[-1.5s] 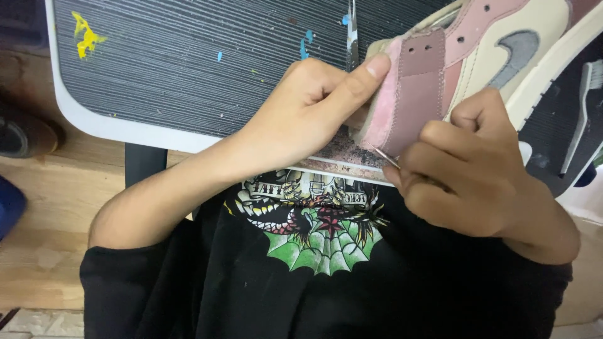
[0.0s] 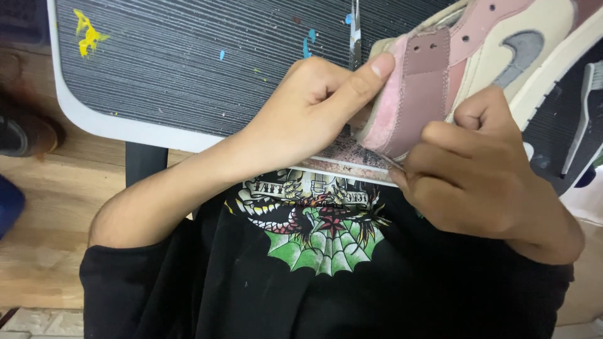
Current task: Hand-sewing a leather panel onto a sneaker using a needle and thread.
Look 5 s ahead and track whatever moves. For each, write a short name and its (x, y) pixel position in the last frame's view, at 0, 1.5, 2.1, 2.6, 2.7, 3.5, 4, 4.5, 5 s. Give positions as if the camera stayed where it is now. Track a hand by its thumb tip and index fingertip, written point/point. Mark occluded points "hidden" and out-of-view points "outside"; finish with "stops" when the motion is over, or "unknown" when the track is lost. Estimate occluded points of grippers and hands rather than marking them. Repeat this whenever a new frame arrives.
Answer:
right hand: (392, 155)/(442, 195) (391, 155)/(440, 197) (406, 154)/(445, 193) (400, 159)/(455, 201) (411, 158)/(446, 187) (402, 159)/(460, 204) (405, 158)/(460, 203) (415, 162)/(446, 193) (402, 167)/(457, 207)

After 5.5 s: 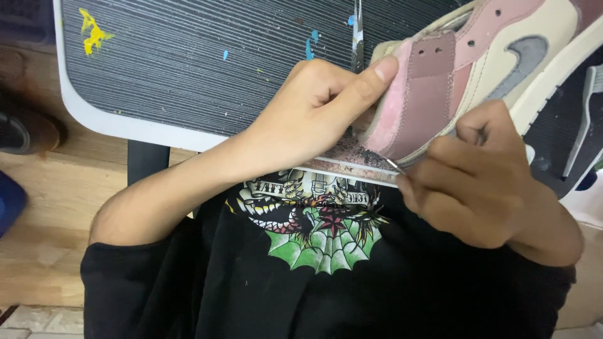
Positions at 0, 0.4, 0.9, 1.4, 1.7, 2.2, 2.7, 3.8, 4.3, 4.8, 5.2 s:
thin metal needle tool: (399, 169) (396, 173) (400, 167) (401, 168) (412, 167) (401, 164) (399, 169) (398, 166) (399, 168) (398, 171) (402, 160)
right hand: (400, 167)/(456, 209) (398, 162)/(430, 191) (402, 163)/(456, 206) (401, 163)/(457, 208) (411, 166)/(424, 189) (402, 156)/(461, 205) (394, 162)/(440, 201) (394, 159)/(444, 200) (395, 160)/(438, 200) (396, 164)/(440, 202) (396, 154)/(435, 197)

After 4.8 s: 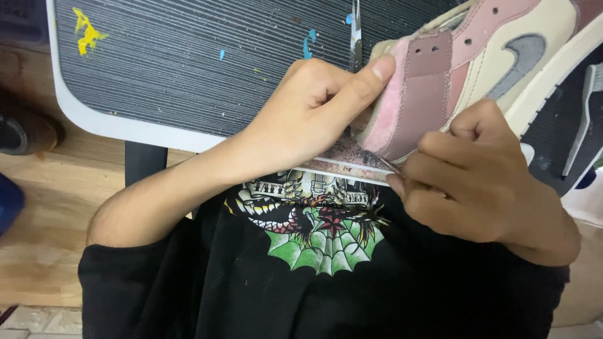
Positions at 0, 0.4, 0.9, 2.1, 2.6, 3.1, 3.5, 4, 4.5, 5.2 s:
thin metal needle tool: (396, 170) (399, 160) (395, 163) (393, 162) (402, 157) (399, 162) (387, 162) (387, 165) stops
right hand: (394, 163)/(437, 201) (393, 153)/(433, 197) (388, 154)/(435, 199) (388, 153)/(433, 200) (393, 154)/(432, 191) (390, 151)/(431, 197) (386, 166)/(428, 211) (388, 165)/(428, 209) stops

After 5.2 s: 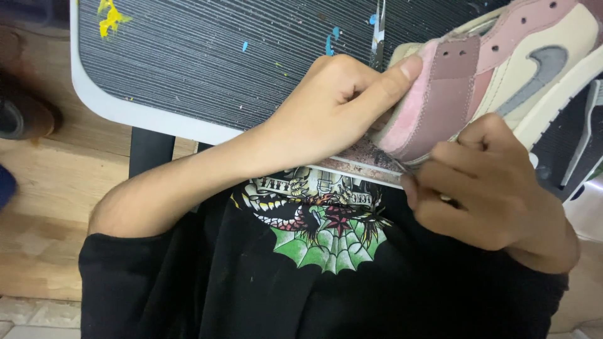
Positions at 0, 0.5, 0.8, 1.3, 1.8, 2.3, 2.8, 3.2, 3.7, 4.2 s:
thin metal needle tool: (404, 169) (404, 166) (404, 165) (404, 166) (399, 166) (429, 146) (444, 141) (428, 161) (429, 156) (431, 173)
left hand: (417, 70)/(341, 119) (416, 70)/(343, 122) (417, 70)/(345, 126) (415, 70)/(342, 119) (418, 69)/(344, 121) (417, 68)/(347, 122) (419, 69)/(344, 121) (417, 70)/(345, 123) (417, 69)/(343, 121) (429, 99)/(366, 140)
right hand: (403, 166)/(445, 208) (406, 163)/(449, 211) (408, 163)/(450, 213) (407, 165)/(447, 210) (400, 163)/(434, 209) (428, 152)/(453, 185) (441, 138)/(466, 174) (434, 155)/(480, 202) (428, 155)/(463, 196) (435, 162)/(479, 202)

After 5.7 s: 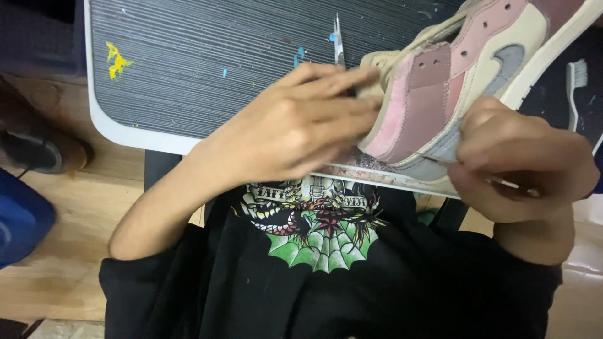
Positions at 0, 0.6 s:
pink and cream sneaker: (468, 83) (518, 90)
thin metal needle tool: (471, 173) (545, 183)
left hand: (361, 142)/(376, 126) (419, 132)/(424, 138)
right hand: (442, 167)/(465, 165) (523, 179)/(525, 166)

